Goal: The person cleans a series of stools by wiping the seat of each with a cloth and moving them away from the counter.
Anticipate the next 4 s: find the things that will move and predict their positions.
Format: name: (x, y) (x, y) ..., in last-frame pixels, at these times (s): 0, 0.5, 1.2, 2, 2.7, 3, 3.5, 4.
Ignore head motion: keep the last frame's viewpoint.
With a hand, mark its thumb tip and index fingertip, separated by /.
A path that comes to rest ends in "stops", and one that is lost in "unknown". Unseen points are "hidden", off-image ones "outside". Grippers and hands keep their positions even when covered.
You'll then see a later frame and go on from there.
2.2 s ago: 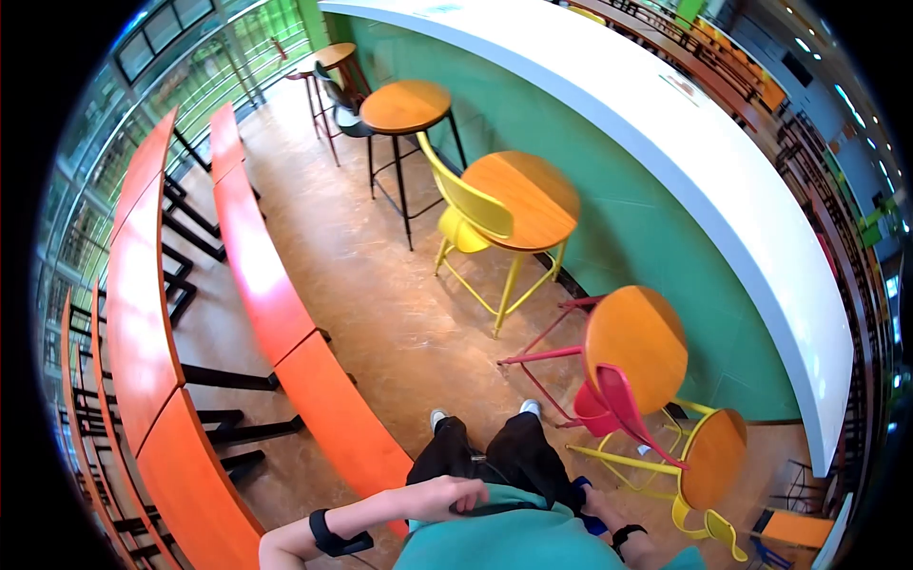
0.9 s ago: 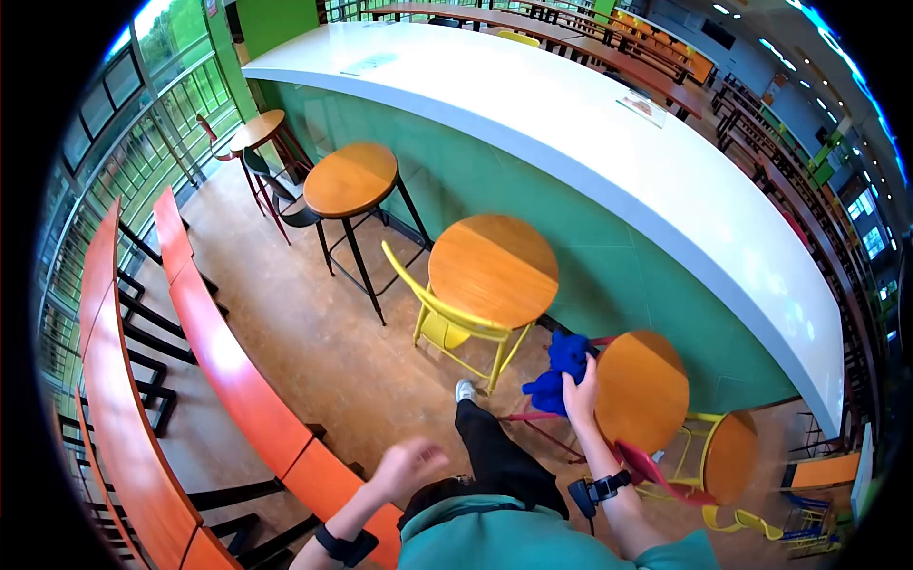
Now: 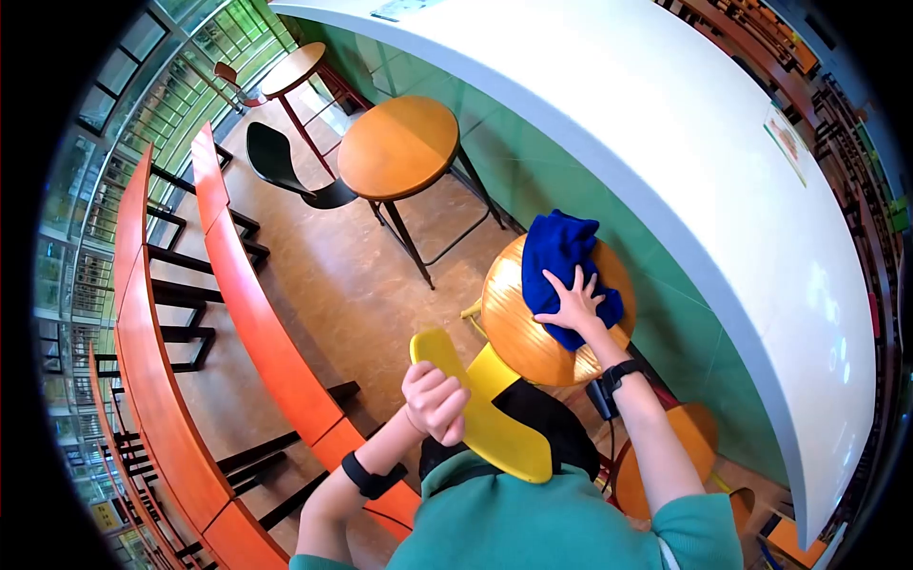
blue cloth: (565, 274) (510, 338) (569, 311) (474, 436) (359, 185) (400, 152) (406, 153) (358, 132)
left hand: (464, 415)/(455, 398) (466, 413)/(458, 397) (468, 415)/(459, 398) (277, 378)/(279, 365) (235, 268)/(231, 242) (246, 165)/(245, 147) (265, 165)/(270, 163) (263, 167)/(270, 161)
right hand: (541, 319)/(546, 272) (538, 378)/(519, 368) (596, 368)/(588, 347) (470, 435)/(478, 422) (373, 180)/(391, 160) (395, 187)/(395, 155) (396, 179)/(398, 134) (347, 152)/(345, 124)

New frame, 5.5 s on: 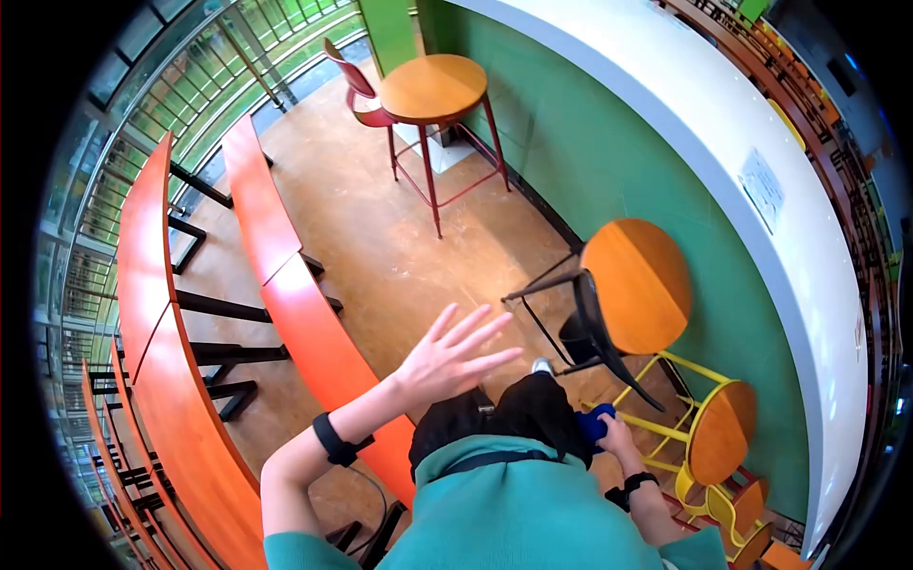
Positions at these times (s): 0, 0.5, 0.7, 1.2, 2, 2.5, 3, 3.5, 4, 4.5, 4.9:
blue cloth: (593, 423) (520, 358) (500, 315) (438, 141) (419, 97) (408, 76) (453, 90) (434, 121) (439, 311) (342, 327) (310, 295)
left hand: (480, 373)/(522, 353) (379, 343)/(395, 312) (344, 305)/(357, 273) (337, 147)/(349, 116) (332, 66)/(338, 62) (335, 73)/(339, 70) (335, 74)/(338, 68) (330, 63)/(336, 58) (332, 54)/(338, 45) (314, 121)/(340, 111) (338, 222)/(373, 223)
right hand: (597, 442)/(599, 419) (532, 380)/(528, 355) (510, 337)/(503, 315) (447, 155)/(448, 133) (394, 109)/(396, 91) (393, 87)/(392, 70) (448, 90)/(455, 76) (427, 140)/(423, 124) (422, 307)/(448, 321) (335, 334)/(348, 355) (292, 326)/(329, 329)

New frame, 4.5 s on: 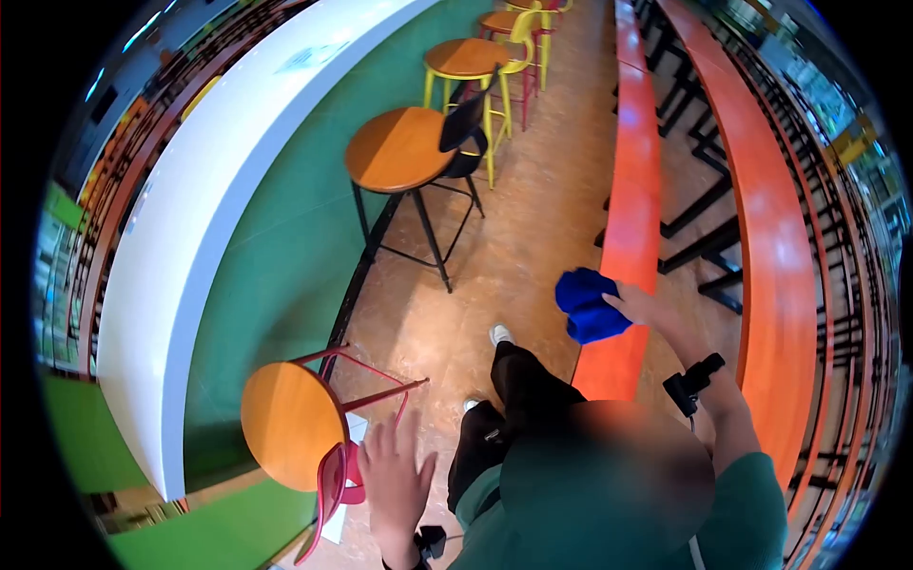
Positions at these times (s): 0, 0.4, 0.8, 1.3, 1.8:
blue cloth: (591, 305) (606, 279) (673, 235) (638, 129) (648, 93)
left hand: (432, 453)/(404, 419) (531, 310)/(523, 236) (665, 218)/(688, 197) (657, 141)/(659, 141) (648, 90)/(658, 92)
right hand: (602, 296)/(606, 285) (639, 259)/(612, 253) (673, 215)/(655, 222) (659, 138)/(675, 128) (662, 96)/(657, 85)

